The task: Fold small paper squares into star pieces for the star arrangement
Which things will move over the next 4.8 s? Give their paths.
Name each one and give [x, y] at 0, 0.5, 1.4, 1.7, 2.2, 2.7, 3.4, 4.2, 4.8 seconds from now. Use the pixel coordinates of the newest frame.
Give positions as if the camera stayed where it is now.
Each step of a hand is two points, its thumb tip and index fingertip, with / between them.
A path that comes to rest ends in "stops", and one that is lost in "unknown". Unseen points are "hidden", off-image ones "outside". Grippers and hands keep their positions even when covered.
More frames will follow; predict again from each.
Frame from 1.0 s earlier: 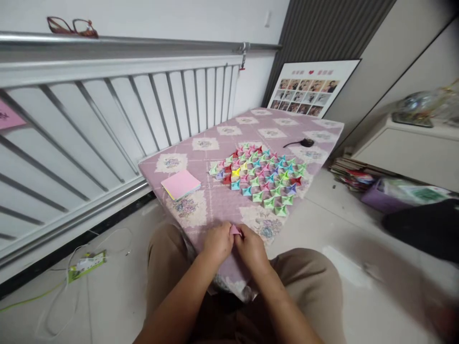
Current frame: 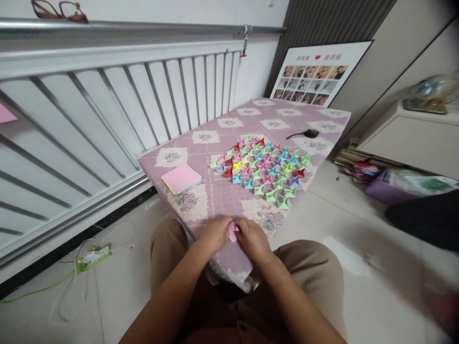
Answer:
left hand: [227, 229]/[233, 221] [229, 230]/[232, 226] [227, 237]/[230, 237] [228, 238]/[230, 240] [227, 245]/[235, 239] [230, 249]/[235, 240] [231, 250]/[234, 239] [232, 254]/[236, 239] [231, 256]/[236, 240]
right hand: [238, 229]/[236, 228] [236, 232]/[232, 227] [241, 236]/[233, 233] [242, 237]/[233, 233] [242, 237]/[234, 234] [236, 237]/[233, 228] [232, 223]/[234, 223] [225, 219]/[230, 203] [226, 214]/[231, 200]

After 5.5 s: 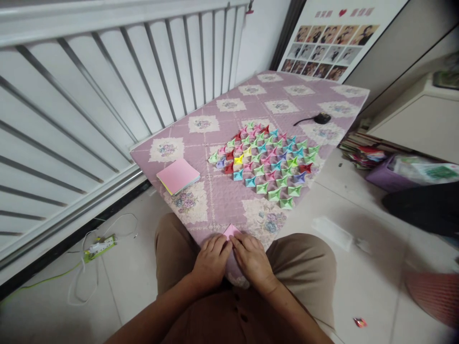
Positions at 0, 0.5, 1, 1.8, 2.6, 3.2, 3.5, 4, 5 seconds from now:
left hand: [226, 256]/[231, 242] [222, 253]/[224, 236] [233, 242]/[238, 232] [233, 254]/[235, 230] [228, 261]/[234, 233] [226, 239]/[228, 239] [230, 243]/[228, 239] [230, 241]/[229, 240] [226, 233]/[222, 236]
right hand: [236, 247]/[230, 236] [235, 255]/[230, 240] [234, 256]/[230, 242] [240, 258]/[238, 240] [231, 263]/[229, 243] [237, 246]/[231, 235] [236, 244]/[231, 237] [236, 243]/[234, 240] [238, 233]/[240, 235]

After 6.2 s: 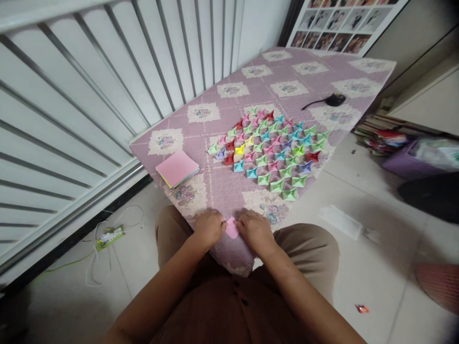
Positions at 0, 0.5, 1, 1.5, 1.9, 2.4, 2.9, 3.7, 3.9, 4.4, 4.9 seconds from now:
left hand: [225, 223]/[220, 224] [224, 224]/[220, 224] [229, 230]/[234, 227] [228, 231]/[234, 229] [226, 233]/[232, 229] [227, 232]/[232, 229] [225, 234]/[230, 229] [221, 233]/[223, 230] stops
right hand: [235, 221]/[241, 224] [236, 222]/[242, 225] [236, 221]/[241, 225] [240, 224]/[245, 224] [239, 223]/[245, 224] [231, 214]/[243, 218] [238, 225]/[246, 224] [240, 225]/[237, 224] [238, 228]/[234, 223] [239, 237]/[234, 223] [239, 237]/[234, 223]

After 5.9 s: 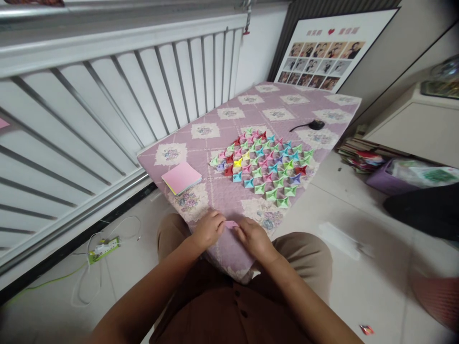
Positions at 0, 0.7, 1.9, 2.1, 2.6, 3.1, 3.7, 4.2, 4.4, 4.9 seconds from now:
left hand: [223, 222]/[225, 224] [227, 228]/[225, 231] [224, 231]/[224, 231] [224, 232]/[225, 231] [223, 234]/[225, 231] [225, 239]/[232, 232] [222, 240]/[227, 230] [224, 239]/[226, 229] [224, 241]/[227, 231] [225, 242]/[230, 233]
right hand: [236, 226]/[236, 231] [239, 228]/[238, 231] [239, 231]/[240, 236] [239, 233]/[239, 236] [239, 235]/[236, 234] [240, 234]/[235, 231] [233, 240]/[228, 230] [227, 244]/[228, 230] [229, 244]/[228, 231] [238, 240]/[235, 231]

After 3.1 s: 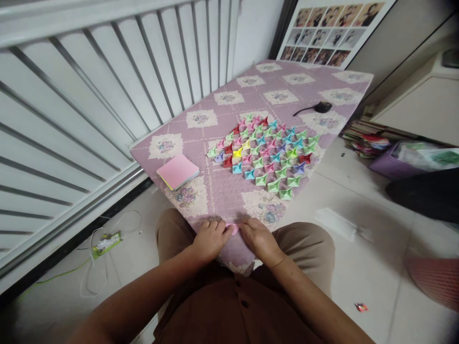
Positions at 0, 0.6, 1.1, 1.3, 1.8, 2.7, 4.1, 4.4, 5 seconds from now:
left hand: [225, 235]/[232, 227] [223, 236]/[228, 225] [224, 234]/[227, 224] [224, 237]/[228, 226] [226, 238]/[231, 228] [223, 242]/[232, 233] [233, 228]/[234, 230] [228, 227]/[231, 220] [232, 231]/[232, 219]
right hand: [241, 229]/[236, 226] [234, 236]/[228, 225] [228, 239]/[228, 225] [229, 239]/[228, 226] [238, 236]/[236, 225] [234, 227]/[237, 225] stops

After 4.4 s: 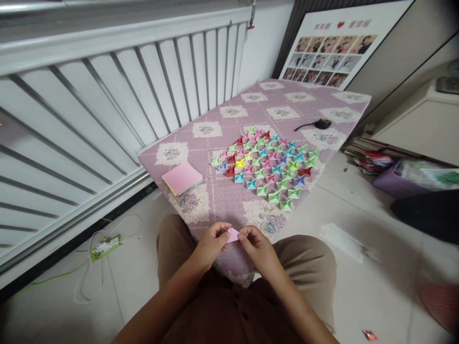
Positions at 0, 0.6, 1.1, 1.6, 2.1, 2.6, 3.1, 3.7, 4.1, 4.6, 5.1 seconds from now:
left hand: [229, 234]/[232, 227] [233, 238]/[233, 227] [231, 239]/[232, 226] [228, 240]/[234, 228] [231, 239]/[235, 230] [225, 237]/[230, 232] [229, 238]/[227, 239] [224, 242]/[226, 241] [225, 248]/[230, 240] [226, 260]/[231, 245] [225, 259]/[231, 245]
right hand: [239, 234]/[240, 235] [238, 235]/[238, 234] [236, 237]/[236, 237] [234, 238]/[232, 235] [237, 235]/[235, 236] [237, 236]/[234, 238] [233, 238]/[233, 238] [235, 244]/[228, 240] [236, 246]/[228, 241] [226, 222]/[228, 211] [216, 219]/[218, 205]

